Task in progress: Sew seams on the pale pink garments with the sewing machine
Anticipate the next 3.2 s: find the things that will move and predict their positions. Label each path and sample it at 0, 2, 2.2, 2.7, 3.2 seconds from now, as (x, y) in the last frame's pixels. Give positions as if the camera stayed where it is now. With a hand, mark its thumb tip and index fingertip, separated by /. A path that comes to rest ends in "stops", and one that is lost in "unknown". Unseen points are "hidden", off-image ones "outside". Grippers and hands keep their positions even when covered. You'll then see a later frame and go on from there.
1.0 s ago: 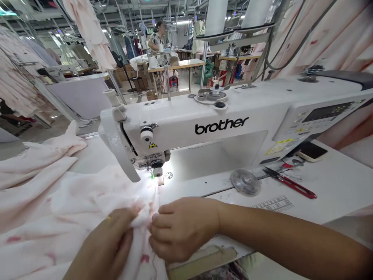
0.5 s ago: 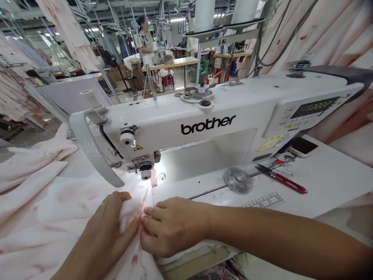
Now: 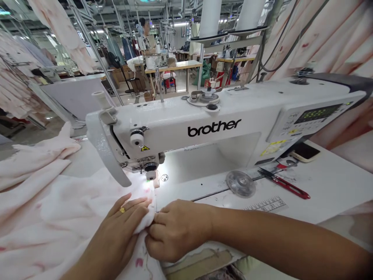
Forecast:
pale pink patterned garment: (58, 210) (58, 198) (62, 197) (65, 197) (65, 195)
left hand: (137, 224)/(150, 216) (139, 198)/(139, 206) (139, 206)/(147, 206) (141, 203)/(144, 214) (140, 212)/(151, 207)
right hand: (153, 235)/(163, 241) (158, 214)/(156, 211) (160, 216)/(161, 215) (161, 218)/(167, 218) (155, 207)/(151, 201)

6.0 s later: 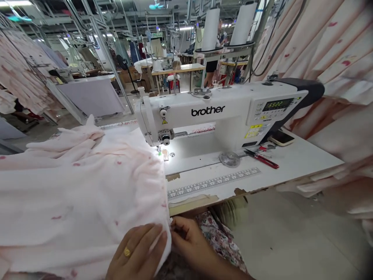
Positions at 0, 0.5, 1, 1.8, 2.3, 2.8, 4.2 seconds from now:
pale pink patterned garment: (85, 198) (95, 196) (93, 180) (109, 158) (112, 159) (106, 159) (108, 156)
left hand: (149, 252)/(168, 236) (156, 263)/(168, 244) (154, 196)/(165, 183) (158, 163)/(161, 167) (156, 168)/(163, 160) (156, 167)/(165, 159) (153, 168)/(163, 163)
right hand: (164, 233)/(162, 239) (173, 233)/(166, 240) (165, 221)/(171, 225) (172, 220)/(179, 214) (174, 222)/(185, 211) (171, 212)/(180, 206) (166, 186)/(172, 189)

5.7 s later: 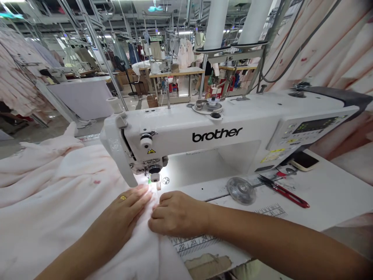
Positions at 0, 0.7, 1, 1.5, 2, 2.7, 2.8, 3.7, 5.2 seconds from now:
pale pink patterned garment: (67, 198) (55, 194) (52, 195) (52, 194) (50, 195) (40, 203) (41, 203) (66, 196) (63, 198)
left hand: (140, 209)/(154, 195) (136, 195)/(145, 188) (139, 200)/(146, 188) (137, 192)/(140, 192) (137, 196)/(142, 196) (132, 192)/(125, 206) (135, 187)/(127, 202) (140, 199)/(132, 207) (135, 202)/(153, 192)
right hand: (156, 217)/(163, 226) (152, 203)/(154, 208) (152, 201)/(153, 207) (153, 201)/(153, 208) (150, 197)/(146, 200) (147, 196)/(147, 196) (145, 201)/(147, 201) (160, 205)/(159, 206) (156, 197)/(154, 189)

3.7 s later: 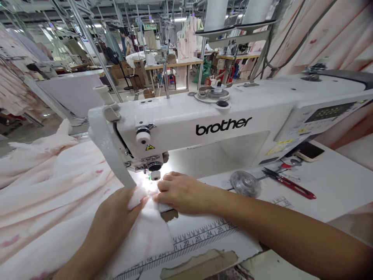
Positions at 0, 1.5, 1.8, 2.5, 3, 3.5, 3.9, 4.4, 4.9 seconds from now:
pale pink patterned garment: (61, 198) (58, 201) (59, 202) (64, 198) (51, 195) (48, 197) (49, 198) (47, 196) (48, 194)
left hand: (141, 197)/(134, 205) (137, 200)/(155, 190) unknown
right hand: (163, 202)/(162, 203) (158, 195)/(156, 187) (160, 190)/(160, 187) (160, 197)/(154, 189) (158, 207)/(154, 200) (163, 244)/(156, 236) (163, 250)/(166, 241) (163, 234)/(159, 229) (162, 234)/(160, 227)

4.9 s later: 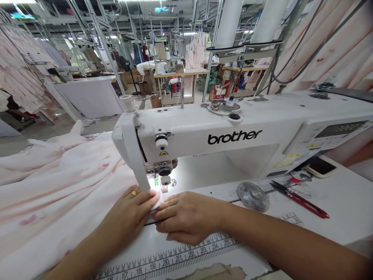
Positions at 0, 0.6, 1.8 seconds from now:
left hand: (151, 204)/(160, 203) (147, 199)/(156, 195) (147, 201)/(161, 196)
right hand: (167, 241)/(165, 234) (166, 212)/(160, 206) (166, 207)/(159, 199)

